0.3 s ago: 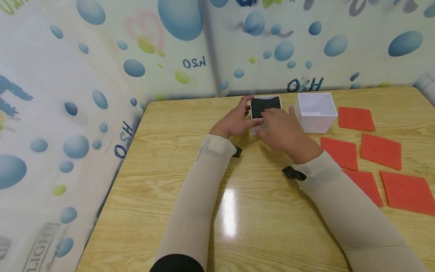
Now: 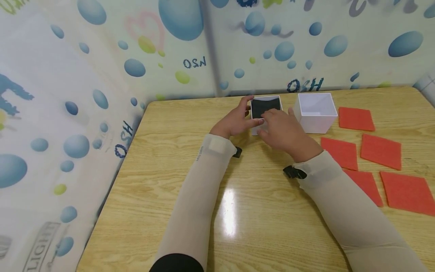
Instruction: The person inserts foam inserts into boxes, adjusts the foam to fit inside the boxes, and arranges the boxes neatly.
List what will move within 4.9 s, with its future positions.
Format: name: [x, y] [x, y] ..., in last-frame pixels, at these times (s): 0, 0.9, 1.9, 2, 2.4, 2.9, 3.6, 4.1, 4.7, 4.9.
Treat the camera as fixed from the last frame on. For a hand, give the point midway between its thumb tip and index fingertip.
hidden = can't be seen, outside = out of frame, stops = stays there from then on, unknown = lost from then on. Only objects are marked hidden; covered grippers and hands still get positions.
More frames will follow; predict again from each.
left hand: [255, 107] [254, 107] [254, 107] [255, 107] [254, 107] [255, 107] [256, 98] [274, 93] [314, 98] [317, 99]
right hand: [258, 124] [254, 126] [257, 125] [257, 125] [256, 125] [255, 121] [278, 127] [317, 139] [342, 152] [352, 151]

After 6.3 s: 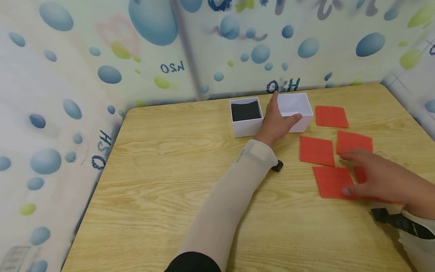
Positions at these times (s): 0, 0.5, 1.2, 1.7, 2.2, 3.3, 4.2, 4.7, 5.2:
red foam insert: [334, 182] [334, 182] [334, 181] [334, 180] [334, 180] [331, 167] [337, 146] [335, 137] [323, 121]
right hand: [337, 174] [340, 183] [338, 183] [340, 183] [339, 182] [336, 164] [344, 143] [346, 135] [334, 118]

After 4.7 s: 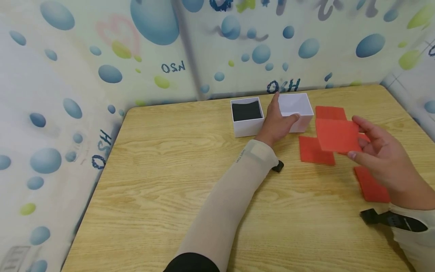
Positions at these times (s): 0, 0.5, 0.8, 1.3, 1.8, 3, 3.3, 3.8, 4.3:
red foam insert: [338, 136] [326, 120] [317, 111] [309, 100] [301, 99] [294, 103] [294, 103] [290, 105] [289, 105]
right hand: [347, 135] [335, 118] [325, 107] [315, 97] [306, 94] [300, 95] [300, 93] [288, 110] [290, 110]

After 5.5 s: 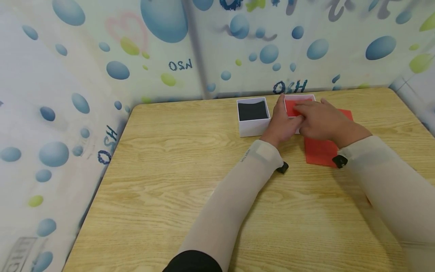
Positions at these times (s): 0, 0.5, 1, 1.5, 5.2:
right hand: [296, 114] [294, 117] [299, 109] [319, 109] unknown

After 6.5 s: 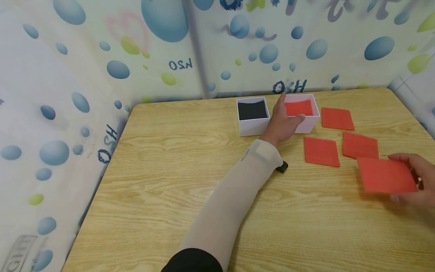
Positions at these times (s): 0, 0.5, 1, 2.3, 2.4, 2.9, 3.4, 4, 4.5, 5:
red foam insert: [387, 175] [374, 158] [360, 140] [321, 106] [317, 104] [308, 103] [303, 103] stops
right hand: [383, 174] [373, 157] [360, 138] [321, 104] [318, 102] [308, 98] [303, 97] [303, 94] [303, 96] [302, 98]

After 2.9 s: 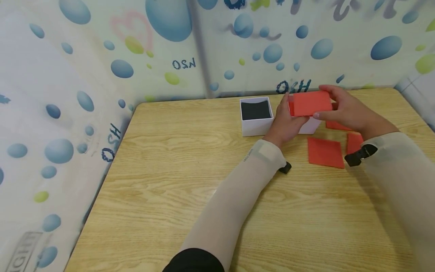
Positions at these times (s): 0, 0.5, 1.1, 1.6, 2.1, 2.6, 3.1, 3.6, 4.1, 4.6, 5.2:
red foam insert: [312, 104] [307, 103] [305, 104] [304, 105] [304, 104] [302, 104] [301, 105] [296, 106] [298, 105] stops
right hand: [312, 98] [307, 98] [308, 94] [307, 96] [307, 98] [297, 116] [297, 116] [297, 109] [295, 113] [299, 116] [297, 117]

